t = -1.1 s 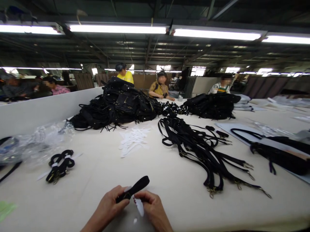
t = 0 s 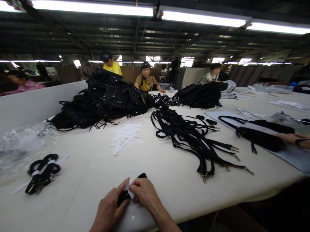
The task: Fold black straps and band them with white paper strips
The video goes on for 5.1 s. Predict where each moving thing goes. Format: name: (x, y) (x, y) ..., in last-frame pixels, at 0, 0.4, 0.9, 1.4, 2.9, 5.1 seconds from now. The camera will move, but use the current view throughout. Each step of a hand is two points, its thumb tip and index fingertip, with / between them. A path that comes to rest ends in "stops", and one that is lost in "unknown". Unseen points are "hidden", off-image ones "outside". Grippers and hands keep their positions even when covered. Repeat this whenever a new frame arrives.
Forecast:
black strap with metal clasps: (131, 188) (131, 188) (128, 190) (127, 191) (131, 188) (80, 176)
white paper strip: (129, 189) (129, 191) (129, 190) hidden (134, 185) (83, 172)
left hand: (124, 198)/(126, 179) (125, 198)/(127, 179) (124, 197)/(126, 179) (125, 198)/(127, 180) (131, 192)/(131, 178) (79, 192)/(88, 182)
right hand: (132, 187)/(130, 192) (130, 187)/(129, 193) (130, 184)/(129, 188) (130, 187)/(127, 171) (141, 186)/(141, 191) unknown

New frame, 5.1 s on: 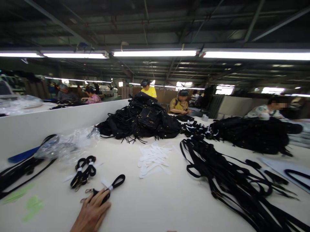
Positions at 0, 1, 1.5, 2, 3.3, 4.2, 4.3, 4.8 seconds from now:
black strap with metal clasps: (107, 191) hidden hidden hidden (103, 173) stops
white paper strip: (109, 188) hidden hidden hidden (103, 168) stops
black strap with metal clasps: hidden hidden (220, 198) (241, 187) (166, 209) (152, 206) (154, 206) (156, 208)

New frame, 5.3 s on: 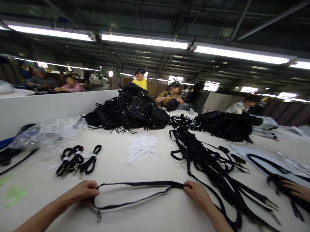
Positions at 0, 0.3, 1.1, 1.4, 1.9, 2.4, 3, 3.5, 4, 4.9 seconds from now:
black strap with metal clasps: (140, 184) (137, 187) (145, 187) (134, 190) (162, 199) (165, 200) (160, 199) (139, 209) (132, 205) (137, 212)
left hand: (100, 191)/(95, 193) (88, 185)/(91, 183) (132, 197)/(135, 175) (155, 199)/(157, 188) (157, 201)/(159, 203) (152, 198)/(154, 201) (152, 198)/(154, 202) (154, 218)/(154, 224) (155, 223)/(155, 226) (128, 207)/(133, 208)
right hand: (188, 188)/(185, 190) (187, 193)/(183, 193) (182, 194)/(178, 194) (181, 194)/(178, 195) (180, 200)/(180, 200) (229, 218)/(217, 207) (227, 226)/(221, 215) (191, 185)/(188, 192) (169, 189)/(163, 184) unknown

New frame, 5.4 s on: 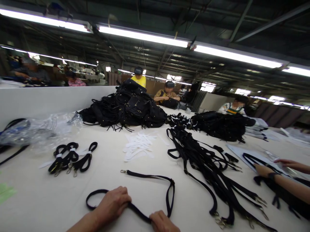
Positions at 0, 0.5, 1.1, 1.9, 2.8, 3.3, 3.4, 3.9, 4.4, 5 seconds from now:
black strap with metal clasps: (133, 207) (140, 213) (130, 201) (132, 201) (130, 211) (128, 210) (130, 211) (123, 209) (120, 204) (125, 199)
left hand: (126, 202)/(129, 205) (130, 177)/(133, 180) (99, 193)/(109, 185) (99, 215)/(107, 193) (94, 205)/(97, 206) (92, 206)/(97, 204) (92, 205)/(97, 205) (93, 203)/(97, 206) (93, 202)/(97, 206) (115, 210)/(123, 190)

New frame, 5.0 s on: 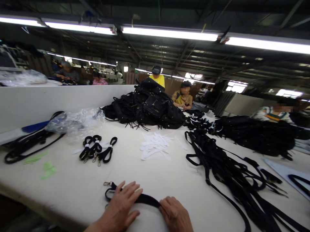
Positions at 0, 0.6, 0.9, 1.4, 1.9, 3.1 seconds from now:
black strap with metal clasps: (142, 198) (142, 196) (146, 199) (148, 200) (145, 197) (132, 197)
left hand: (134, 208)/(142, 189) (145, 196)/(148, 197) (143, 198)/(146, 199) (144, 196)/(147, 198) (142, 194)/(145, 196) (126, 198)/(135, 193)
right hand: (164, 205)/(162, 209) (164, 206)/(161, 207) (164, 209)/(162, 210) (167, 206)/(157, 200) (150, 211)/(151, 211) (139, 199)/(136, 192)

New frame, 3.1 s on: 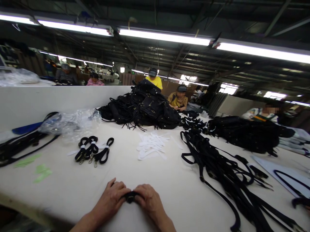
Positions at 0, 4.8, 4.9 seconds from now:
black strap with metal clasps: (130, 196) (123, 180) (123, 181)
left hand: (124, 197)/(133, 192) (124, 186)/(123, 181) (124, 186)/(123, 181)
right hand: (137, 197)/(134, 191) (184, 208)/(178, 206) (186, 207)/(181, 203)

